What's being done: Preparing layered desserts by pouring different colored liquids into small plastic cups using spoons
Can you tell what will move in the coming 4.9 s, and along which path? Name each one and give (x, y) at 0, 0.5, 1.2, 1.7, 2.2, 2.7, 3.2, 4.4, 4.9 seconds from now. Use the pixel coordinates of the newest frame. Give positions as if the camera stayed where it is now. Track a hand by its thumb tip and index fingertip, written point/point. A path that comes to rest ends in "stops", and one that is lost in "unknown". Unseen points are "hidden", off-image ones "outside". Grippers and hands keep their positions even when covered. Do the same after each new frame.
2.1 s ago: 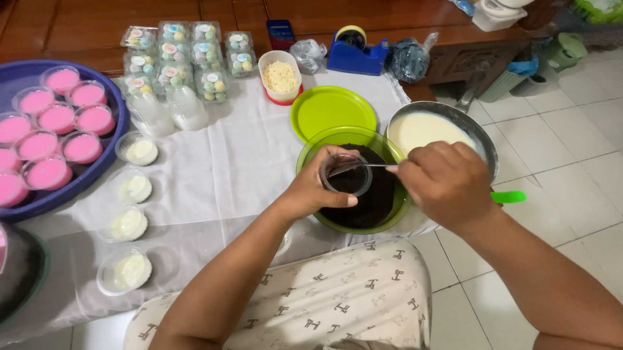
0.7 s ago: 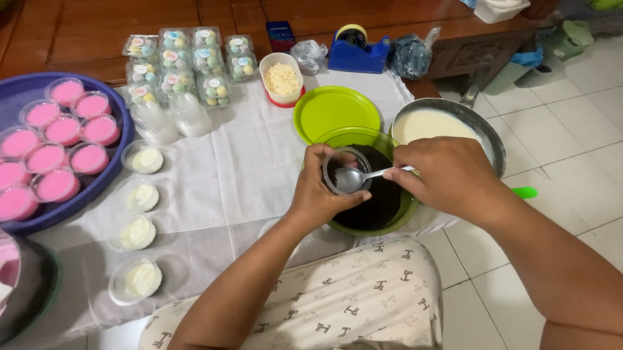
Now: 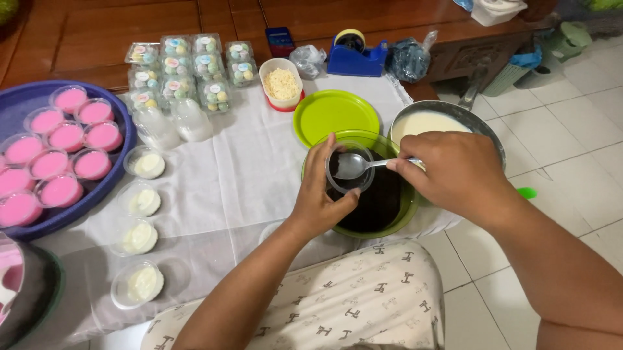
small clear plastic cup: (349, 167) (344, 167) (341, 168) (339, 165) (339, 168) (336, 165) (315, 129) (360, 154) (393, 145)
metal spoon: (374, 164) (369, 169) (368, 170) (368, 171) (365, 171) (371, 168) (407, 183) (439, 179) (439, 179)
green plastic ladle: (524, 193) (524, 193) (524, 193) (524, 193) (524, 193) (524, 193) (524, 193) (498, 165) (508, 149)
left hand: (358, 187)/(332, 133) (357, 185)/(330, 146) (357, 188)/(316, 137) (349, 184)/(315, 135) (357, 186)/(311, 139) (358, 179)/(319, 153) (302, 134)/(313, 93) (374, 184)/(363, 131) (406, 167)/(389, 121)
right hand: (398, 163)/(412, 164) (392, 168)/(404, 169) (390, 170)/(400, 168) (390, 173)/(399, 171) (385, 170)/(395, 172) (391, 169)/(403, 169) (419, 177)/(417, 182) (489, 172)/(483, 180) (512, 167)/(503, 169)

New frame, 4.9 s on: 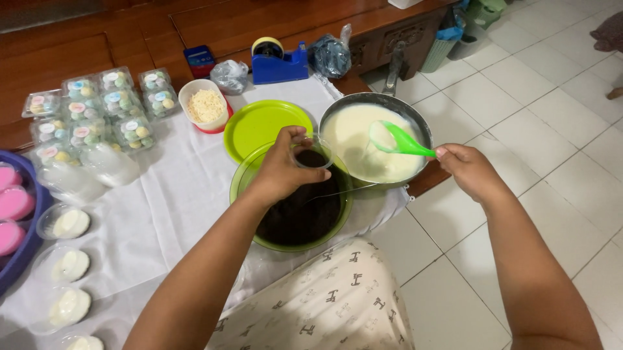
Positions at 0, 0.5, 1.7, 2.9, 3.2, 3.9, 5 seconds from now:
small clear plastic cup: (311, 156) (352, 140) (351, 140) (355, 143) (353, 145) (347, 146) (141, 212)
green plastic ladle: (409, 145) (422, 117) (388, 132) (397, 137) (392, 141) (420, 130) (342, 213)
left hand: (326, 177)/(304, 132) (366, 161)/(344, 120) (362, 166)/(343, 119) (365, 165)/(347, 128) (364, 164)/(346, 125) (357, 168)/(342, 125) (159, 216)/(135, 182)
right hand: (435, 151)/(431, 153) (462, 126)/(456, 130) (422, 145)/(423, 136) (429, 156)/(427, 145) (425, 157)/(423, 149) (450, 154)/(447, 150) (271, 216)/(266, 204)

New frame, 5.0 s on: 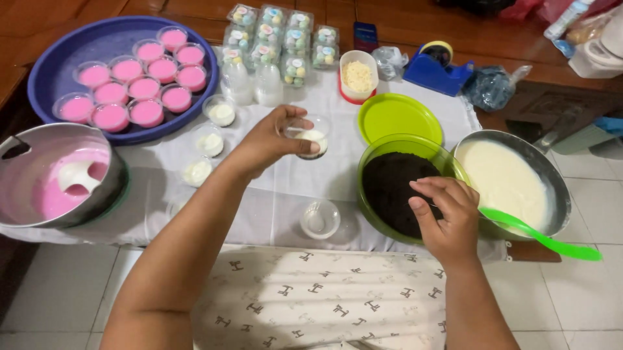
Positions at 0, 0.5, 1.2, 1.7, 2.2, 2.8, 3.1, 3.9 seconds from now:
small clear plastic cup: (307, 137) (278, 115) (254, 113) (256, 112) (251, 119) stops
small clear plastic cup: (319, 219) (319, 219) (319, 219) (319, 219) (319, 219) (321, 213) (322, 217) (312, 206)
metal spoon: (455, 210) (455, 210) (455, 210) (455, 210) (455, 210) (439, 201) (438, 186) (427, 203)
left hand: (316, 148)/(301, 113) (291, 137)/(269, 96) (267, 130)/(241, 107) (265, 129)/(244, 100) (314, 243)/(330, 197) (311, 239)/(325, 196) (320, 226)/(328, 191) (304, 201)/(310, 199)
right hand: (411, 196)/(408, 184) (400, 201)/(398, 190) (381, 213)/(383, 202) (384, 212)/(384, 201) (443, 200)/(453, 186) (477, 217)/(466, 205) (472, 201)/(463, 192) (447, 213)/(444, 209)

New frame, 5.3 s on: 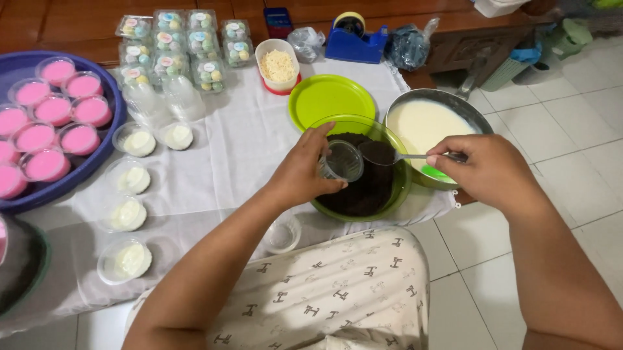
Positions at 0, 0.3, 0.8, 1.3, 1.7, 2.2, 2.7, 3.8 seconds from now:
small clear plastic cup: (342, 162) (355, 160) (352, 182) (350, 164) (347, 169) (346, 167) (349, 165) (319, 146)
metal spoon: (407, 157) (399, 143) (334, 157) (333, 138) (361, 152) (379, 156) (404, 158) (470, 135)
left hand: (340, 186)/(333, 125) (353, 186)/(350, 151) (357, 213)/(365, 161) (350, 192)/(347, 133) (365, 193)/(338, 133) (364, 192)/(329, 146) (365, 191)/(329, 142) (299, 148)/(319, 115)
right hand: (433, 165)/(433, 165) (408, 152)/(411, 153) (400, 168)/(401, 163) (403, 161)/(407, 160) (398, 167)/(397, 166) (397, 167)/(397, 168) (399, 165)/(400, 165) (448, 143)/(453, 145)

